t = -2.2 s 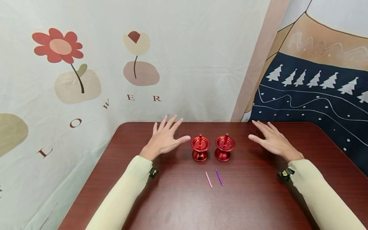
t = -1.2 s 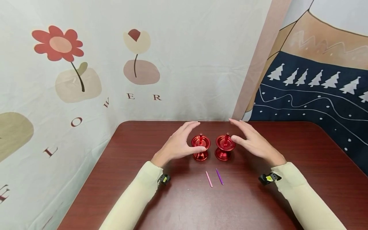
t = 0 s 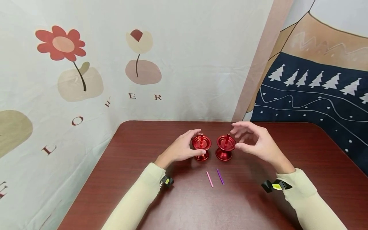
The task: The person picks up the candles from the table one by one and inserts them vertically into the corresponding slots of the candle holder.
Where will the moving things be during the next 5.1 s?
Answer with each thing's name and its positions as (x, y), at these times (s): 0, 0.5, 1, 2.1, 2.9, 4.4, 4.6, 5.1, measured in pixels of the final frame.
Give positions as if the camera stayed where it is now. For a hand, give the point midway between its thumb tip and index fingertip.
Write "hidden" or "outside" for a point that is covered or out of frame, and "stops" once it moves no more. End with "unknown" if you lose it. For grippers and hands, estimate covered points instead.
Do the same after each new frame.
purple candle: (220, 177) (220, 177) (220, 177) (221, 175) (220, 173) (215, 164) (215, 160) (216, 152)
right hand: (229, 136) (216, 159) (215, 172) (216, 176) (217, 174) (210, 166) (209, 162) (211, 154)

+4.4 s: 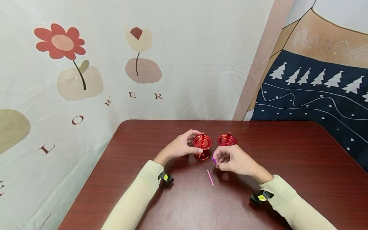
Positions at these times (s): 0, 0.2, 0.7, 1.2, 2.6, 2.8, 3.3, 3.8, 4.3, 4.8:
purple candle: (216, 163) (216, 159) (217, 152) (215, 142) (208, 127) (207, 126) (206, 127) stops
right hand: (211, 165) (210, 162) (212, 153) (209, 144) (202, 127) (202, 126) (201, 127) stops

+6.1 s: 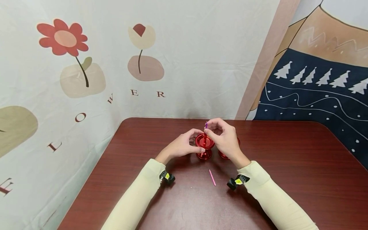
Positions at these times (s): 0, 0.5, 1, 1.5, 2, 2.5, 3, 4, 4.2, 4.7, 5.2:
right hand: (201, 128) (200, 128) (200, 128) (200, 129) (200, 128) (200, 129) (200, 129) (206, 122) (209, 120) (210, 126) (211, 145)

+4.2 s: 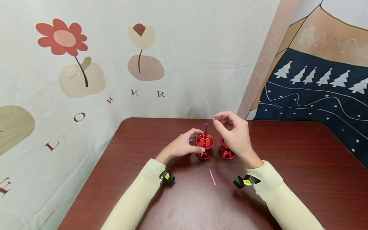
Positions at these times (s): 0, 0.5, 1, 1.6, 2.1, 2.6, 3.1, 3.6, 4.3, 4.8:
left hand: (199, 142) (199, 142) (199, 142) (199, 142) (200, 142) (199, 142) (199, 142) (199, 141) (199, 141) (199, 133)
right hand: (210, 120) (210, 126) (211, 145) (209, 161) (208, 171) (209, 177) (209, 178) (210, 179) (213, 179) (214, 179)

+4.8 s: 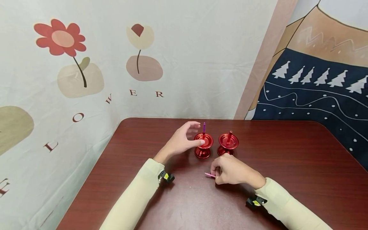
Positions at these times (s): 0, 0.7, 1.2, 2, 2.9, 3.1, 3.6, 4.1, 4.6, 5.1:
pink candle: (212, 176) (223, 158) (235, 141) (239, 130) (237, 126) (236, 127) (235, 127) stops
left hand: (197, 133) (199, 122) (213, 131) (223, 142) (224, 143) (225, 142) (227, 138) stops
right hand: (212, 179) (221, 162) (230, 146) (234, 134) (232, 128) (231, 128) (230, 128) stops

